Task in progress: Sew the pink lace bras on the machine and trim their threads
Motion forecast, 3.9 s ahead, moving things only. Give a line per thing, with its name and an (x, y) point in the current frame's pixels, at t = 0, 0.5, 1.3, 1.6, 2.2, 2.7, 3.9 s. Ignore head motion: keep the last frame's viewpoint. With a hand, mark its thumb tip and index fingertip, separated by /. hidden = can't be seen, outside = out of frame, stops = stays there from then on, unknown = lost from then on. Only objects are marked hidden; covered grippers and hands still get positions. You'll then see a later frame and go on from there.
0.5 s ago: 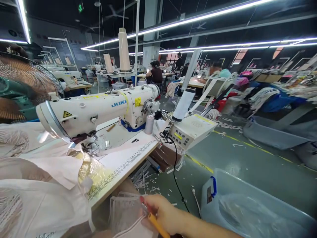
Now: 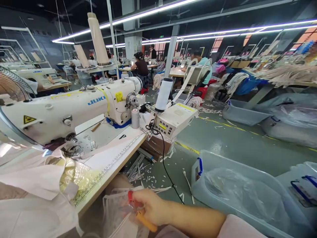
orange and red scissors: (137, 210) (143, 216) (132, 224) (126, 236) (132, 233) (136, 227) (140, 217)
pink lace bra: (121, 217) outside outside outside outside outside outside
right hand: (129, 229)/(135, 213) (130, 229)/(137, 222) (123, 235)/(128, 227) outside outside/(138, 232) outside/(145, 224) outside/(146, 214)

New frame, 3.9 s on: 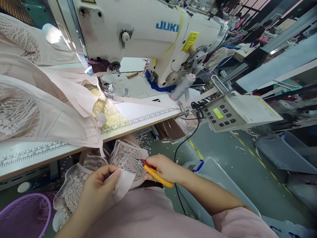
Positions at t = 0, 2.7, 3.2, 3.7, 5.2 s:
orange and red scissors: (149, 169) (92, 113) (103, 116) (139, 192) (125, 167)
pink lace bra: (119, 178) (119, 154) stops
pink lace bra: (35, 109) outside outside (87, 216) (99, 205)
right hand: (139, 181)/(154, 170) (93, 129)/(100, 120) (88, 136)/(102, 128) (130, 208)/(138, 195) (119, 189)/(125, 179)

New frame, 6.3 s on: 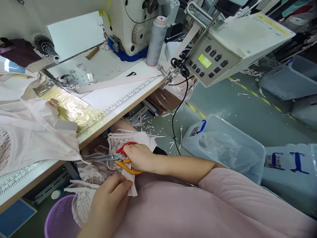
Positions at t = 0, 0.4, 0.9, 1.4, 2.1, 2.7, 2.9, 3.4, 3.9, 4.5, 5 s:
orange and red scissors: (120, 158) (132, 156) (133, 164) (142, 153) (138, 156) (122, 166) (124, 166) (124, 161) (120, 172) (133, 164) (149, 153)
pink lace bra: (94, 193) (110, 183) (107, 191) (113, 182) (114, 184) (82, 194) (108, 192) (103, 187) (88, 217) (107, 192) (88, 189)
left hand: (123, 186)/(133, 185) (110, 177)/(108, 178) (107, 179)/(107, 179) (107, 169)/(105, 173) (101, 178)/(100, 180) (118, 174)/(121, 174) (113, 170)/(116, 171) (102, 165)/(103, 167) (72, 185)/(80, 174) (106, 178)/(107, 177) (126, 168)/(128, 177)
right hand: (132, 163)/(126, 155) (127, 179)/(127, 159) (125, 173)/(135, 162) (133, 161)/(141, 155) (126, 167)/(137, 157) (122, 180)/(128, 168) (120, 190)/(126, 166) (118, 174)/(122, 163) (104, 185)/(122, 171) (118, 187)/(135, 165) (151, 180)/(152, 157)

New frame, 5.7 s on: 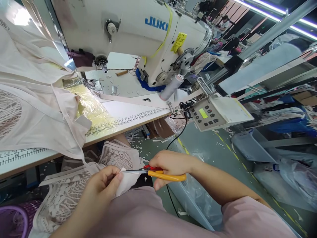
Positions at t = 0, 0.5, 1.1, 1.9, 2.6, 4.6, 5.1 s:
orange and red scissors: (151, 172) (151, 174) (152, 164) (150, 173) (154, 167) (72, 124) (116, 117)
pink lace bra: (79, 192) (79, 194) (79, 191) (78, 188) (79, 186) (58, 181) (58, 181)
pink lace bra: (27, 118) (27, 118) (27, 118) (27, 118) (27, 118) outside hidden
left hand: (127, 173)/(122, 184) (127, 174)/(122, 188) (126, 176)/(124, 188) (126, 177)/(123, 181) (123, 174)/(120, 180) outside unknown
right hand: (151, 193)/(161, 175) (152, 198)/(161, 177) (148, 179)/(159, 167) (149, 190)/(158, 172) (147, 186)/(160, 167) (78, 137)/(88, 128) (81, 149)/(103, 135)

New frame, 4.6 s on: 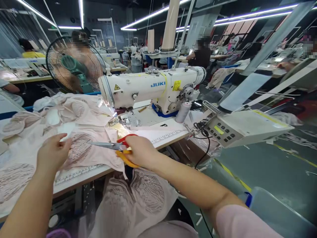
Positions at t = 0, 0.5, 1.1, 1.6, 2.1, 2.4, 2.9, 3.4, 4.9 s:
orange and red scissors: (120, 147) (143, 141) (174, 204) (162, 179) (153, 178) (152, 178) (159, 188) (162, 194) (164, 190)
pink lace bra: (82, 149) (81, 163) (130, 207) (119, 211) (115, 218) (115, 220) (134, 196) (146, 191) (145, 195)
right hand: (123, 155)/(127, 149) (129, 157)/(137, 152) (162, 217)/(166, 210) (162, 200)/(167, 186) (159, 197)/(162, 179) (156, 197)/(162, 175) (153, 213)/(155, 193) (152, 199)/(164, 194) (153, 195)/(156, 192)

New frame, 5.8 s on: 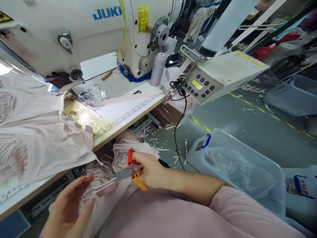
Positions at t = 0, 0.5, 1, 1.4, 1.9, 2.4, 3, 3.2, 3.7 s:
orange and red scissors: (132, 171) (126, 170) (135, 160) (131, 162) (140, 153) (137, 156) (137, 160) (131, 166) (133, 168)
pink lace bra: (109, 197) (110, 192) (120, 188) (120, 183) (113, 190) (113, 192) (113, 191) (113, 191) (118, 186)
left hand: (92, 195)/(86, 179) (117, 177)/(117, 188) (113, 174)/(112, 178) (121, 170)/(125, 172) (108, 182)/(116, 183) (104, 186)/(111, 192) (105, 194)/(113, 197) (105, 193)/(110, 190) (116, 178)/(119, 184)
right hand: (134, 176)/(129, 170) (119, 182)/(125, 171) (122, 179)/(135, 165) (115, 173)/(129, 163) (127, 162)/(133, 156) (124, 170)/(130, 161) (123, 175)/(129, 163) (118, 182)/(124, 169) (119, 188)/(129, 170)

